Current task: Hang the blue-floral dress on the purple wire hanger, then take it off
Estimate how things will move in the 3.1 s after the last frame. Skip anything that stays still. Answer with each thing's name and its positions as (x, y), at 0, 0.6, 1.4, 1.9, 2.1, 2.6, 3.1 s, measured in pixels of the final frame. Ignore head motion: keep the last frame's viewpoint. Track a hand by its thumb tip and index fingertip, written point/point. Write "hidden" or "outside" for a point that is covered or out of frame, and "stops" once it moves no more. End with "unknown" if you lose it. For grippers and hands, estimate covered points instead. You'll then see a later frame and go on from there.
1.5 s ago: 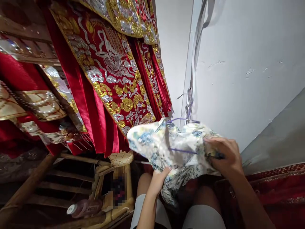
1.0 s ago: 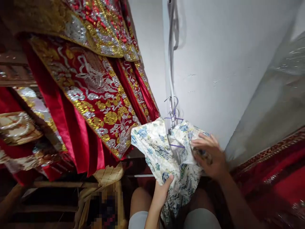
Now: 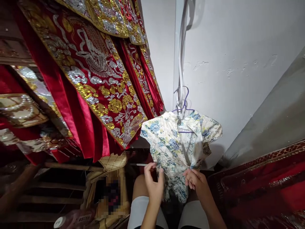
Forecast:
blue-floral dress: (175, 148) (183, 143) (178, 147) (181, 146) (181, 154) (186, 176) (187, 179)
left hand: (161, 170)/(156, 165) (184, 179)/(184, 181) (164, 120)/(166, 120) (148, 148)/(149, 146) (156, 148)/(156, 149) (192, 171)/(197, 169) (167, 181)/(161, 184)
right hand: (185, 168)/(184, 179) (192, 139)/(191, 145) (182, 138)/(184, 148) (187, 166)/(186, 176) (182, 175)/(185, 189) (182, 152)/(180, 158) (191, 147)/(187, 143)

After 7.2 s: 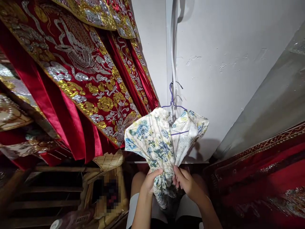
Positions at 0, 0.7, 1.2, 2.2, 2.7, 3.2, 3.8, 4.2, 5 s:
blue-floral dress: (164, 145) (168, 143) (176, 138) (167, 135) (173, 147) (181, 163) (176, 174) (163, 165) (173, 157)
right hand: (173, 166)/(174, 181) (175, 167)/(179, 178) (175, 157)/(177, 166) (172, 133)/(177, 144) (177, 163)/(180, 175) (196, 147)/(191, 161) (176, 147)/(174, 147) (185, 132)/(177, 126) (199, 142)/(193, 137)

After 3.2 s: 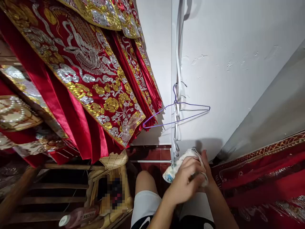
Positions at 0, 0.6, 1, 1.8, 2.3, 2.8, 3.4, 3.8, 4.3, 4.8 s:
blue-floral dress: (186, 164) (182, 175) (168, 165) (178, 158) (177, 161) (177, 166) (173, 157) (184, 151) (180, 150) (175, 150)
purple wire hanger: (176, 111) (176, 111) (176, 111) (176, 111) (190, 115) (190, 117) (187, 119) (181, 114) (179, 111) (178, 109)
left hand: (204, 175)/(204, 177) (172, 166)/(171, 171) (148, 163)/(144, 161) (149, 148)/(143, 153) (156, 150)/(142, 160) (154, 158)/(149, 165) (161, 128)/(158, 129) (165, 120)/(163, 123) unknown
right hand: (202, 148)/(196, 162) (182, 148)/(179, 148) (189, 133)/(181, 126) (205, 143)/(198, 138) (202, 139)/(197, 136) (201, 138)/(195, 134) (198, 149)/(186, 144) (219, 133)/(224, 112) unknown

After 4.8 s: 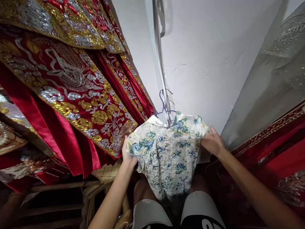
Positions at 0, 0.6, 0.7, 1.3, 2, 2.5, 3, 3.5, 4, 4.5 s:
blue-floral dress: (168, 153) (155, 157) (157, 184) (151, 178) (168, 148) (161, 147) (166, 145) (175, 138) (173, 142) (171, 143)
purple wire hanger: (166, 113) (132, 139) (131, 152) (160, 142) (168, 114) stops
left hand: (130, 131)/(141, 131) (140, 137)/(140, 138) (138, 139)/(138, 141) (165, 139)/(167, 131) (164, 167)/(160, 158) (168, 172)/(166, 164) (161, 169)/(155, 166) (180, 171)/(182, 175) (180, 178)/(182, 181) (181, 181)/(182, 184)
right hand: (204, 126)/(195, 130) (183, 214)/(166, 197) outside/(166, 222) (187, 151)/(183, 132) (184, 151)/(182, 135) (175, 164)/(177, 179) (179, 165)/(183, 178) (179, 155)/(181, 165) (178, 130)/(178, 131) (176, 131)/(176, 134)

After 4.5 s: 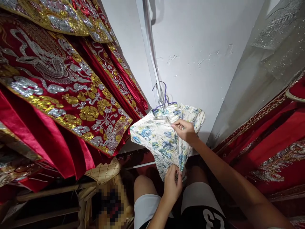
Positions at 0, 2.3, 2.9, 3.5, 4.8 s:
blue-floral dress: (168, 137) (176, 181) (167, 169) (177, 164) (171, 149)
left hand: (179, 172)/(180, 175) (176, 175)/(176, 159) (159, 180)/(164, 165) (161, 179)/(158, 178) (143, 121)/(150, 116)
right hand: (172, 124)/(172, 127) (169, 157)/(167, 163) (172, 128)/(166, 118) (192, 135)/(190, 137) (200, 129)/(201, 110)

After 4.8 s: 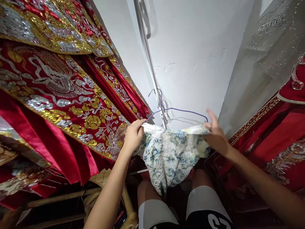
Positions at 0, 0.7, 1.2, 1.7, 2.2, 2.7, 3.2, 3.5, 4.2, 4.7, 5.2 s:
blue-floral dress: (171, 153) (179, 143) (180, 139) (136, 174) (158, 148) (161, 150) (158, 148) (162, 144) (166, 140) (164, 150) (157, 139)
purple wire hanger: (167, 114) (164, 111) (175, 100) (138, 133) (151, 111) (152, 113) (154, 116) stops
left hand: (143, 126)/(150, 121) (142, 124)/(144, 125) (157, 111)/(153, 114) (151, 110)/(155, 124) (159, 113)/(166, 126) unknown

